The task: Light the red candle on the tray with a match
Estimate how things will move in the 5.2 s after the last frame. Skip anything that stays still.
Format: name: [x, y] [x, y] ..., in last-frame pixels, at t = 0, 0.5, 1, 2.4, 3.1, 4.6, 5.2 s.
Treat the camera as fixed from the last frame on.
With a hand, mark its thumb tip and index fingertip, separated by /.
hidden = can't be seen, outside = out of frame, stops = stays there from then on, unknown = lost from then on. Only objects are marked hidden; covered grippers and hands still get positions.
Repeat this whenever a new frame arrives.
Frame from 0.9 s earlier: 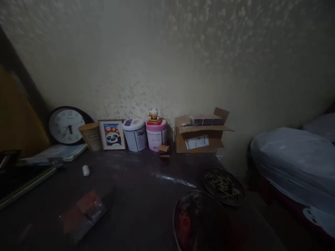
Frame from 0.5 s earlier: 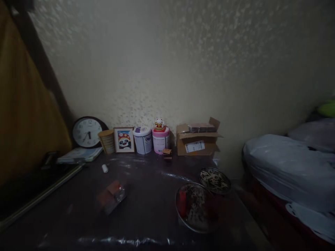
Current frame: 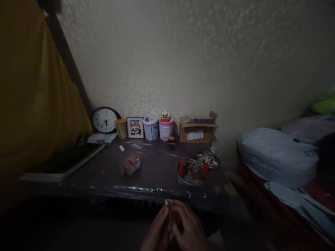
small brown matchbox: [170, 211] [172, 224] [171, 229] [171, 230] [171, 227] [165, 219] [169, 215]
wooden matchstick: hidden hidden hidden hidden [174, 217] [167, 210] [176, 204]
left hand: [170, 215]/[172, 211] [171, 212]/[178, 215] [172, 217]/[178, 221] [171, 218]/[176, 214] [171, 212]/[174, 211] [161, 207]/[164, 207] [165, 207]/[169, 208]
right hand: [178, 224]/[169, 211] [181, 212]/[176, 215] [180, 222]/[175, 224] [184, 219]/[181, 223] [179, 221]/[176, 225] [167, 230]/[168, 209] [172, 220]/[170, 209]

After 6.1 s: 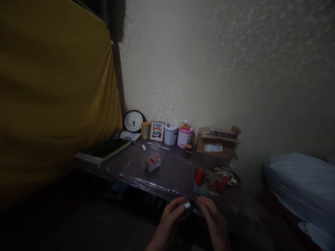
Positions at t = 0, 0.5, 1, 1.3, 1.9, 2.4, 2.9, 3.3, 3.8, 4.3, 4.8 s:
small brown matchbox: [189, 204] [189, 205] [188, 204] [188, 203] [183, 203] [190, 213] stops
wooden matchstick: [197, 202] [194, 203] [194, 204] [195, 207] [211, 194] [213, 187] [210, 176] [208, 173] [206, 170] stops
left hand: [183, 206]/[185, 200] [183, 207]/[185, 200] [183, 205]/[185, 201] [184, 205]/[184, 201] [182, 203]/[183, 202] [190, 212]/[188, 211] stops
right hand: [201, 205]/[198, 203] [198, 206]/[195, 206] [200, 209]/[196, 204] [201, 211]/[194, 207] [217, 197]/[215, 198] [218, 189]/[216, 190] [214, 178]/[212, 178] [212, 175]/[212, 176] [210, 173]/[210, 173] stops

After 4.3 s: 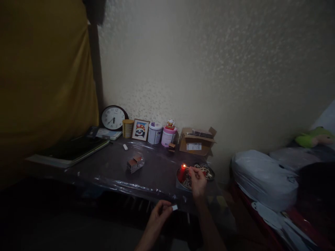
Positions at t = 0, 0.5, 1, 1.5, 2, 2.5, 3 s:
wooden matchstick: [187, 167] [187, 167] [187, 166] [242, 167] [224, 181] [208, 174] hidden
left hand: [173, 206]/[171, 207] [173, 206]/[171, 208] [173, 206]/[171, 207] [172, 207]/[170, 208] [174, 210]/[172, 212] [176, 211]/[173, 214] unknown
right hand: [190, 168]/[190, 169] [190, 168]/[190, 169] [191, 168]/[191, 168] [240, 171]/[238, 172] [234, 181]/[234, 183] [212, 171]/[212, 175] [208, 184]/[206, 189]

